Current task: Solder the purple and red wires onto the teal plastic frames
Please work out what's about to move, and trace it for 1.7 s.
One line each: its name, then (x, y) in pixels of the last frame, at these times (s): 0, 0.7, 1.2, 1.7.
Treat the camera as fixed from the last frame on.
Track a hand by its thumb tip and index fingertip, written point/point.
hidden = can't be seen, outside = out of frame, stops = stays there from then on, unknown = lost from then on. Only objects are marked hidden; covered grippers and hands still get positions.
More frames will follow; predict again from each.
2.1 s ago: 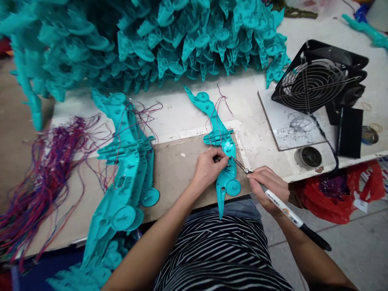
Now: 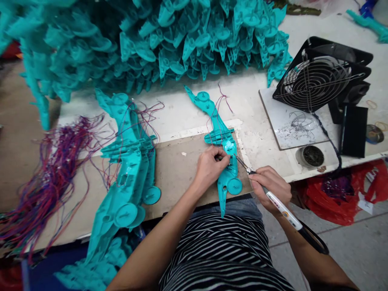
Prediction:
white and black soldering iron: (280, 206) (281, 205) (279, 192) (282, 191)
left hand: (227, 157)/(226, 160) (227, 157)/(226, 160) (226, 157)/(226, 160) (227, 159)/(221, 150)
right hand: (253, 180)/(245, 178) (254, 180)/(248, 178) (258, 170)/(253, 167) (265, 169)/(259, 164)

